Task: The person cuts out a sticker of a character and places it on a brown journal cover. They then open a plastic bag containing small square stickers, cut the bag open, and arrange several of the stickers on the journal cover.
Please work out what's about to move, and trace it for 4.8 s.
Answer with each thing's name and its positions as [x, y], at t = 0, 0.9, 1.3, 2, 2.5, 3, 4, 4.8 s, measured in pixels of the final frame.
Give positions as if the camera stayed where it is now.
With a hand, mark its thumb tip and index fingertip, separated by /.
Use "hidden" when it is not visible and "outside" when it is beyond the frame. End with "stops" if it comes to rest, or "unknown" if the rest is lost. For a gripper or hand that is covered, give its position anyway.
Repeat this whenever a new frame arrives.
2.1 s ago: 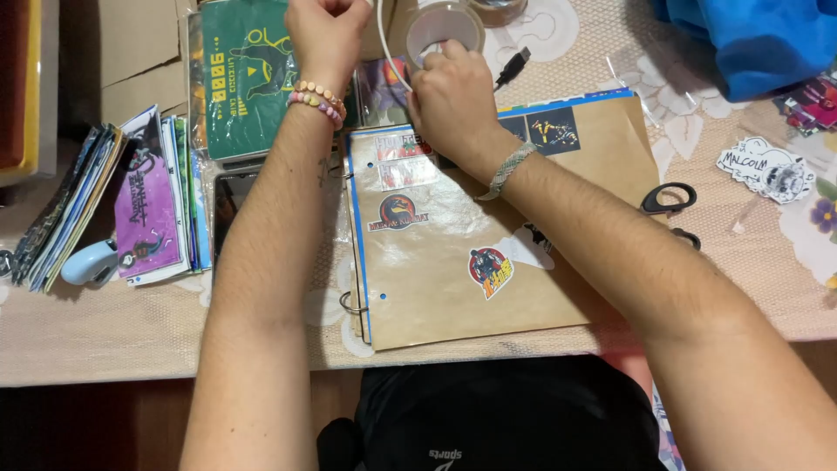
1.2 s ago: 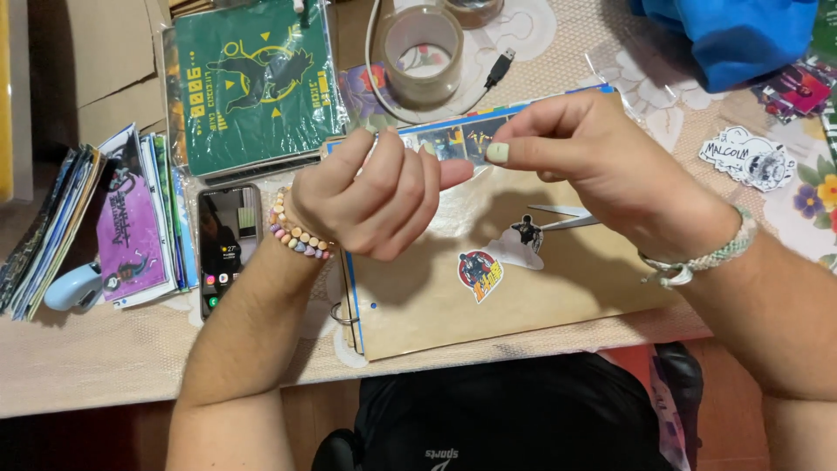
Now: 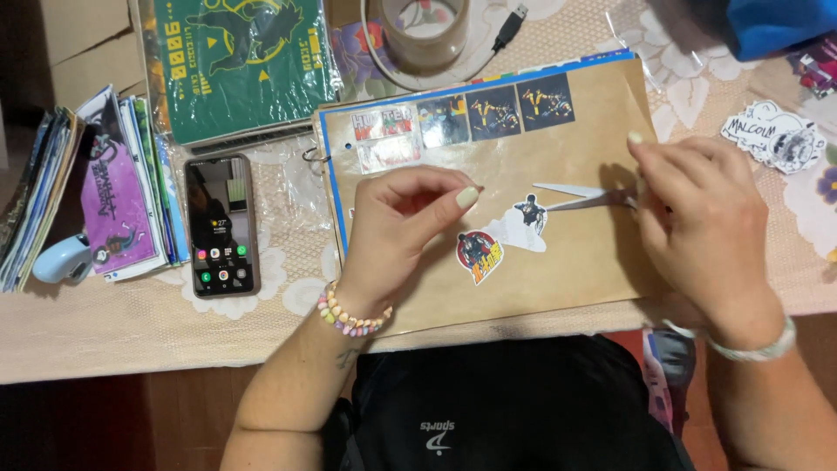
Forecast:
black-handled scissors: [605, 198] [610, 285] [563, 260] [559, 260] [562, 263] [579, 260] [630, 140] [630, 140]
small piece of clear tape: [481, 190] [539, 196] [520, 193] [522, 192] [496, 185] [523, 203] [598, 62] [622, 180]
left hand: [472, 197]/[469, 192] [514, 194]/[512, 201] [498, 196]/[494, 195] [505, 195]/[480, 136] [488, 184]/[453, 119] [518, 211]/[471, 121] [549, 179]/[559, 103] [582, 206]/[596, 194]
right hand: [645, 184]/[634, 145] [572, 351]/[593, 306] [528, 312]/[562, 297] [521, 299]/[557, 283] [543, 310]/[561, 272] [622, 281]/[592, 242] [627, 173]/[586, 175] [593, 150]/[583, 149]

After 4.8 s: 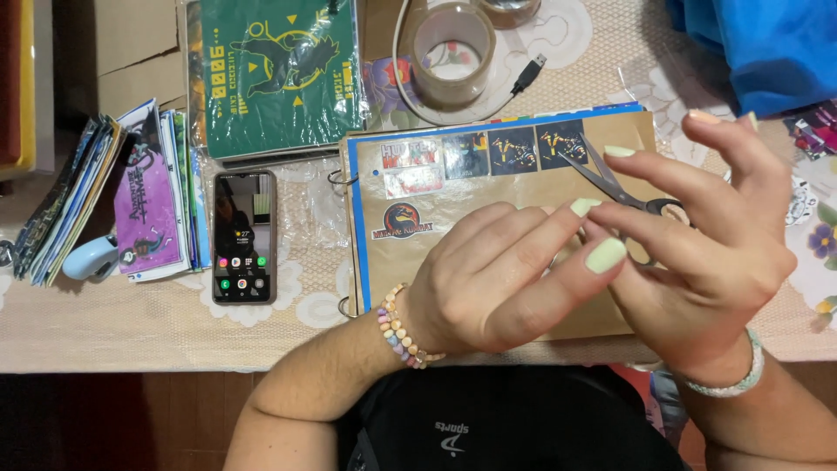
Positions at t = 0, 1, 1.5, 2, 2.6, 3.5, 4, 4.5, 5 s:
small piece of clear tape: [625, 245] [508, 448] [542, 445] [574, 442] [548, 250] [549, 262] [557, 255] [565, 233] [542, 223]
left hand: [588, 261]/[602, 258] [488, 470]/[499, 403] [511, 280]/[506, 440] [533, 448]/[562, 443] [530, 254]/[502, 128] [538, 261]/[532, 152] [545, 279]/[513, 132] [550, 243]/[514, 130] [524, 220]/[499, 126]
right hand: [601, 211]/[592, 208] [644, 295]/[560, 279] [606, 245]/[572, 222] [573, 265]/[565, 260] [576, 258]/[573, 252] [566, 276]/[571, 268] [572, 250]/[587, 250] [582, 227]/[585, 224] [637, 251]/[636, 209]

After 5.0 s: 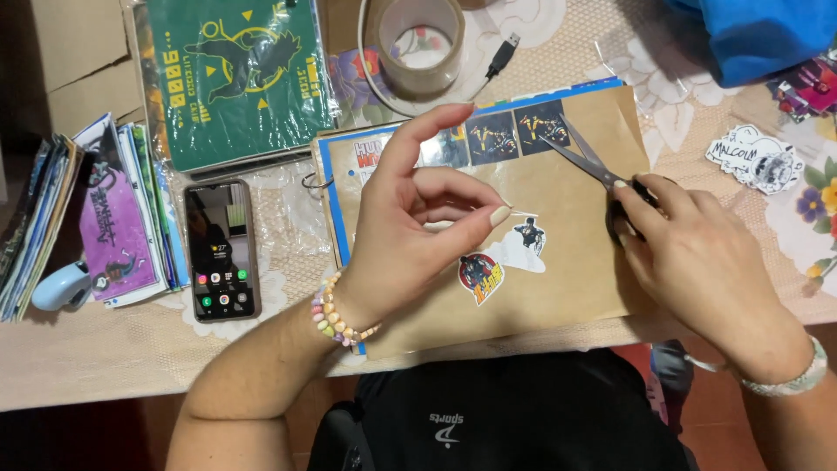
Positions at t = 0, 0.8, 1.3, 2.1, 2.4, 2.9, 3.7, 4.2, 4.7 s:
black-handled scissors: [609, 179] [623, 239] [579, 297] [588, 186] [547, 212] stops
round red and yellow character sticker: [480, 277] [480, 277] [480, 277] [480, 277] [483, 273] [497, 304] [519, 301] [551, 261] [568, 126]
brown hole-punched paper sheet: [492, 220] [492, 220] [492, 220] [492, 220] [492, 220] [492, 220] [492, 220] [492, 220] [468, 224]
small piece of clear tape: [522, 213] [532, 230] [548, 238] hidden hidden hidden [506, 344] hidden hidden
left hand: [502, 212]/[468, 115] [513, 242]/[462, 148] [532, 240]/[467, 155] [431, 253]/[382, 193] [435, 273]/[386, 214] [473, 290]/[460, 288] [491, 336]/[489, 344] [498, 299]/[436, 242] [424, 321]/[409, 230]
right hand: [624, 231]/[620, 187] [636, 276]/[624, 231] [539, 344]/[563, 291] [613, 244]/[607, 188] [482, 277]/[468, 243] [532, 314]/[527, 307] [546, 334]/[532, 327] [588, 261]/[577, 271] [577, 105]/[573, 72]

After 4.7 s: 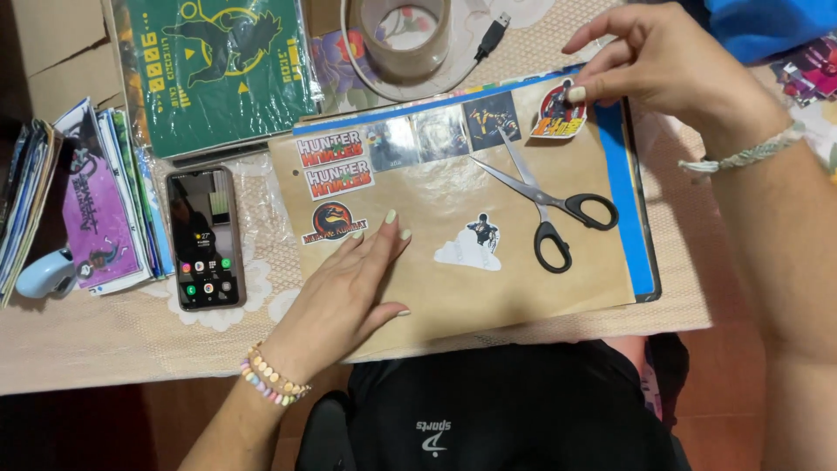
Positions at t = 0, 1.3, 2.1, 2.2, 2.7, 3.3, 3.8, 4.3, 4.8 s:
black and white character sticker: [483, 232] [483, 232] [483, 232] [483, 232] [483, 232] [483, 232] [483, 232] [470, 247] [486, 285]
white cloud-shaped sticker: [467, 253] [467, 253] [467, 253] [467, 253] [467, 253] [467, 253] [471, 257] [440, 295] hidden
left hand: [410, 314]/[393, 221] [405, 315]/[389, 217] [417, 310]/[400, 227] [422, 306]/[397, 230] [424, 281]/[411, 237] [438, 276]/[422, 236] [450, 262]/[475, 246] [426, 291]/[417, 245] [485, 328]/[489, 322]
right hand: [572, 90]/[569, 54] [547, 111]/[553, 60] [534, 149]/[546, 138] [532, 187]/[549, 168] [516, 163]/[520, 138] [524, 135]/[524, 134] [530, 242]/[526, 205] [478, 251]/[460, 194] [495, 285]/[486, 273]

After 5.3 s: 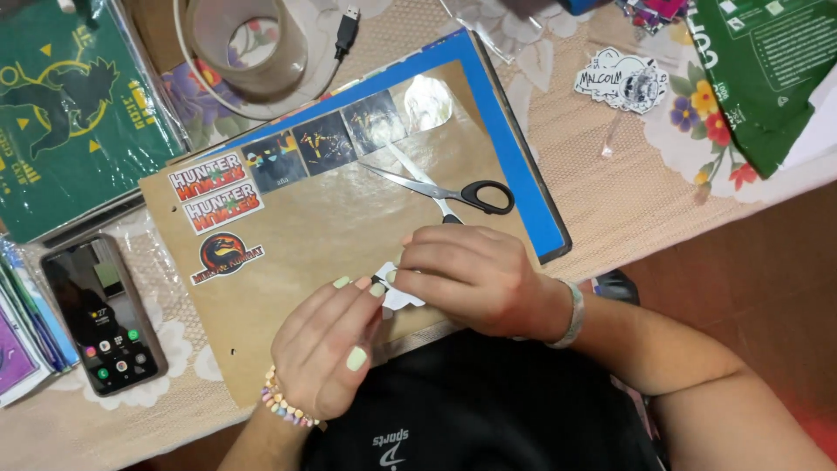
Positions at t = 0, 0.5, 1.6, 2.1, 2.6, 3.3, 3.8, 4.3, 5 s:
black and white character sticker: [396, 287] [356, 302] [288, 224] [284, 224] [290, 224] [277, 226] stops
small piece of clear tape: hidden hidden hidden hidden hidden [236, 232] [295, 225] [353, 220] [374, 236]
left hand: [352, 359]/[370, 318] [348, 318]/[272, 331] [301, 302]/[183, 233] [300, 301]/[213, 232] [297, 299]/[255, 229] [216, 365]/[244, 251] [267, 373]/[284, 243] [282, 286]/[292, 291] [318, 271]/[323, 289]
right hand: [413, 288]/[400, 279] [365, 298]/[367, 282] [303, 207]/[281, 170] [300, 213]/[277, 175] [297, 219]/[291, 168] [288, 228]/[274, 206] [315, 220]/[315, 213] [368, 214]/[361, 206] [394, 229]/[390, 226]

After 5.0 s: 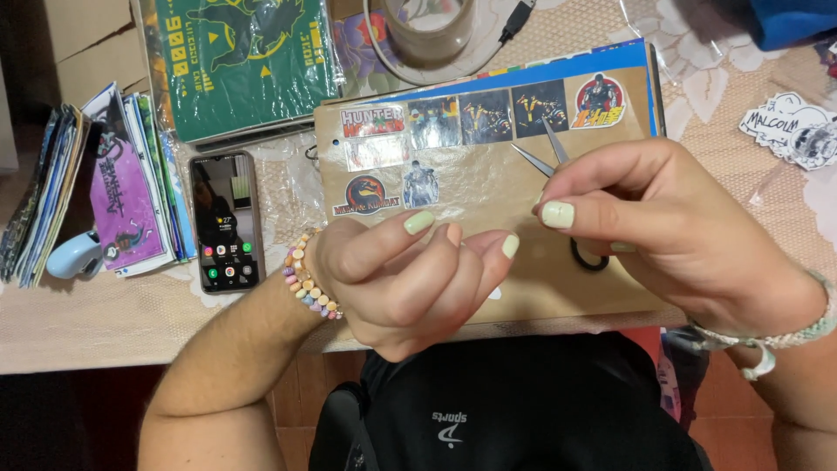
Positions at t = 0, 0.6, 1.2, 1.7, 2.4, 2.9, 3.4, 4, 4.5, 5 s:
black-handled scissors: [570, 179] [570, 179] [570, 179] [570, 179] [570, 179] [570, 179] [570, 179] [570, 179] [570, 179] [589, 197]
small piece of clear tape: [527, 213] [525, 210] [532, 217] [537, 183] [525, 212] [534, 226] [546, 198] [532, 191] [525, 179] [540, 178]
left hand: [498, 227]/[501, 245] [504, 209]/[508, 163] [524, 223]/[520, 209] [499, 201]/[461, 135] [495, 217]/[505, 215] [515, 235]/[507, 233] [504, 203]/[525, 193] [518, 197]/[524, 184] [505, 178]/[506, 181] [515, 190]/[519, 182]
right hand: [553, 211]/[545, 208] [538, 211]/[553, 203] [546, 214]/[560, 213] [545, 188]/[562, 169] [554, 221]/[557, 210] [538, 225]/[566, 220] [553, 200]/[571, 170] [550, 184]/[557, 193] [556, 191]/[572, 156] [609, 231]/[613, 200]

